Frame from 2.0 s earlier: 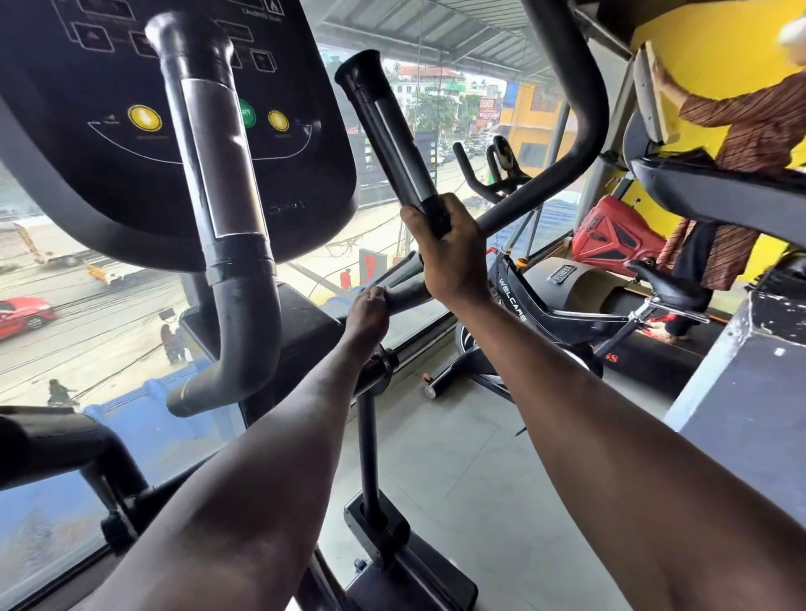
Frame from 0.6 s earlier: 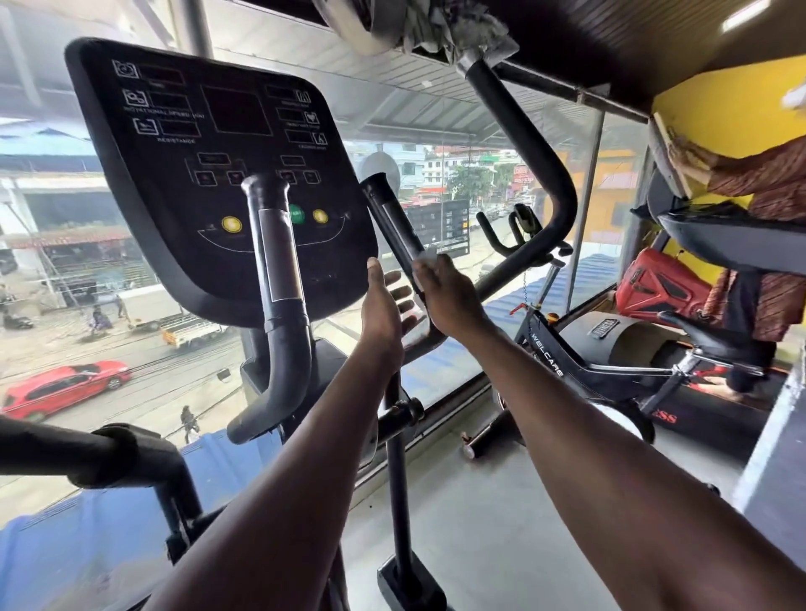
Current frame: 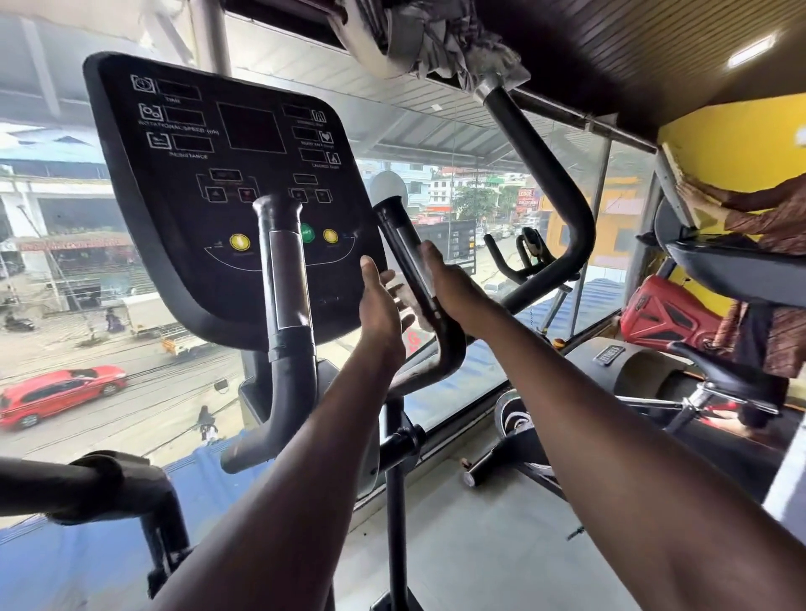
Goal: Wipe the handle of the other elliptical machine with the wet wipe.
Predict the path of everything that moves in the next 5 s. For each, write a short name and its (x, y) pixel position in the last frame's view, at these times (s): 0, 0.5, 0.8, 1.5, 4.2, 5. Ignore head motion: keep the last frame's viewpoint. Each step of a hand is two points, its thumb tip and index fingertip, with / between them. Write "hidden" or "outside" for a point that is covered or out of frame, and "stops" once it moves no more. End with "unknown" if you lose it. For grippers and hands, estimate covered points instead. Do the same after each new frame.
white wet wipe: (423, 277) (392, 209) (415, 238) (448, 326) hidden hidden
left hand: (366, 258)/(403, 271) (355, 244)/(385, 253) (368, 247)/(390, 257) (426, 282)/(448, 302) (415, 339)/(428, 353) (398, 303)/(412, 312)
right hand: (416, 252)/(413, 262) (372, 221)/(392, 214) (395, 236)/(393, 261) (457, 329)/(442, 323) unknown

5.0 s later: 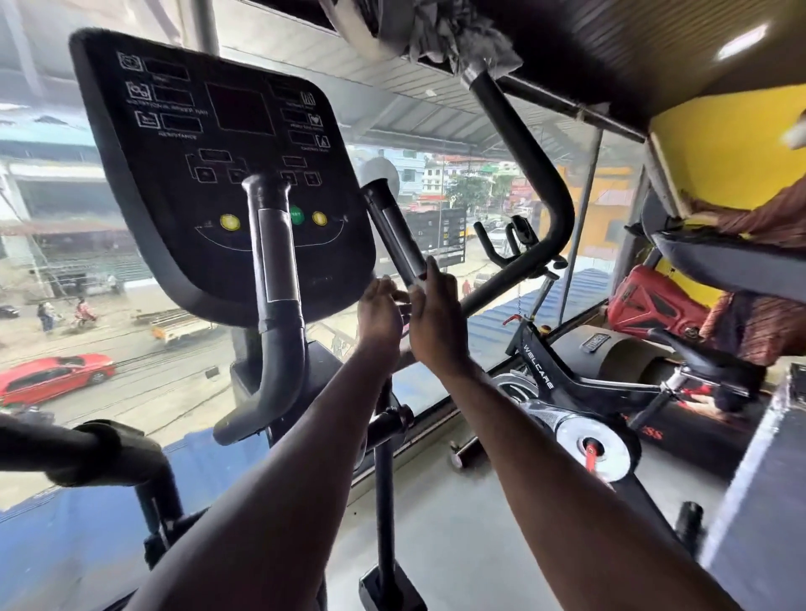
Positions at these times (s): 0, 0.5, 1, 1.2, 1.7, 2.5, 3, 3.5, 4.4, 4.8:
white wet wipe: hidden (388, 259) (387, 184) (390, 191) (397, 205) hidden hidden (417, 347) (395, 374) (416, 367)
left hand: (384, 282)/(397, 290) (340, 244)/(381, 253) (324, 199)/(355, 213) (317, 186)/(356, 200) (384, 187)/(359, 194) (433, 255)/(403, 272) (415, 296)/(440, 308) (403, 346)/(422, 340) (395, 364)/(408, 366) (397, 368)/(387, 343)

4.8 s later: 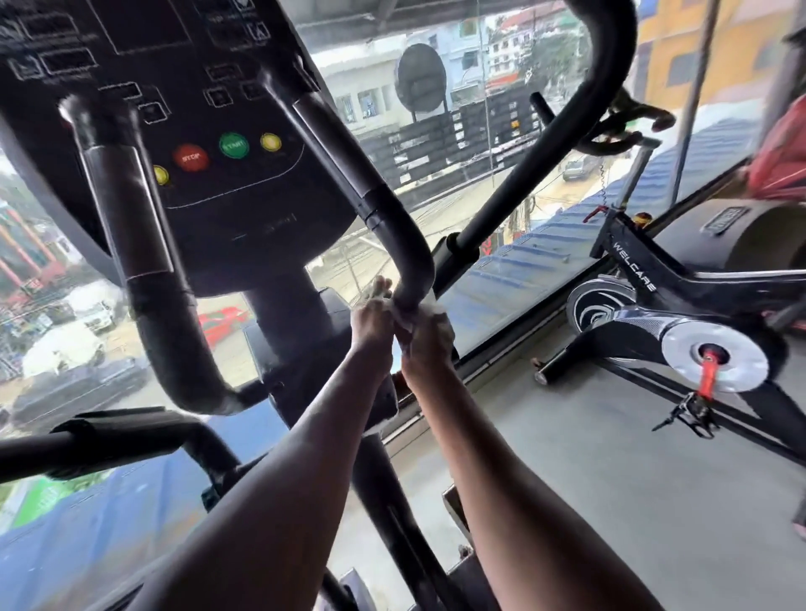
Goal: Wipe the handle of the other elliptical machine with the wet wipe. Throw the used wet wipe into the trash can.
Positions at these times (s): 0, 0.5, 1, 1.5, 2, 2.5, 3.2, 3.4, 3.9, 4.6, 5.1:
white wet wipe: (423, 309) (434, 267) (269, 337) (199, 368) (156, 414) outside hidden hidden hidden hidden hidden
left hand: (396, 315)/(387, 285) (384, 282)/(399, 282) (259, 369)/(282, 382) (138, 328)/(212, 328) (130, 394)/(127, 387) outside unknown
right hand: (397, 309)/(400, 305) (399, 284)/(418, 274) (274, 334)/(272, 335) (181, 341)/(170, 329) (153, 399)/(149, 383) outside unknown

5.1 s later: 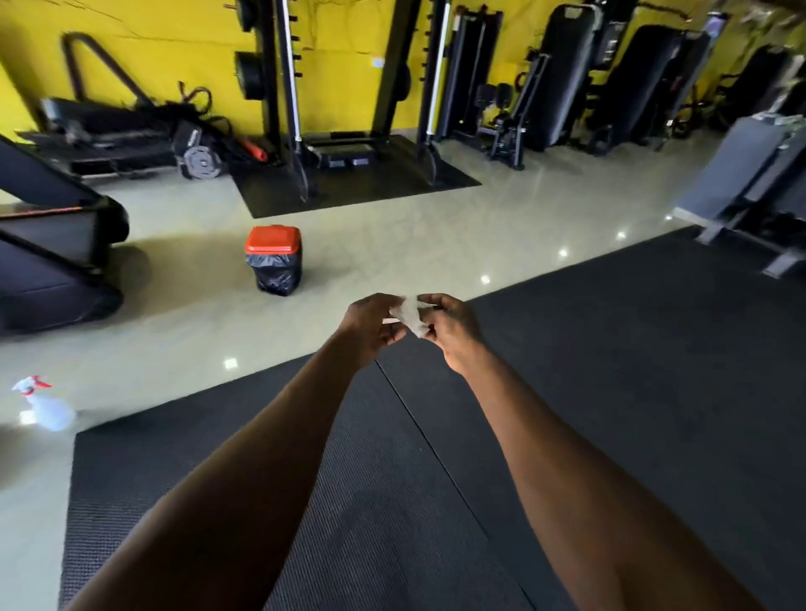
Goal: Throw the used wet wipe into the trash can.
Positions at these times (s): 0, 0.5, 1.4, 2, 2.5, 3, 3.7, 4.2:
white wet wipe: (409, 315) (362, 189) (299, 151) (263, 148) (251, 157) (251, 162) (259, 191) (262, 210)
left hand: (397, 306)/(400, 301) (358, 181)/(358, 179) (291, 145)/(293, 141) (259, 146)/(258, 142) (249, 156)/(246, 152) (248, 161)/(246, 157) (252, 192)/(254, 188) (256, 211)/(258, 210)
right hand: (411, 314)/(411, 301) (362, 189)/(364, 186) (295, 146)/(297, 143) (260, 147)/(259, 145) (248, 157)/(248, 157) (250, 162)/(249, 160) (257, 190)/(257, 187) (263, 209)/(262, 208)

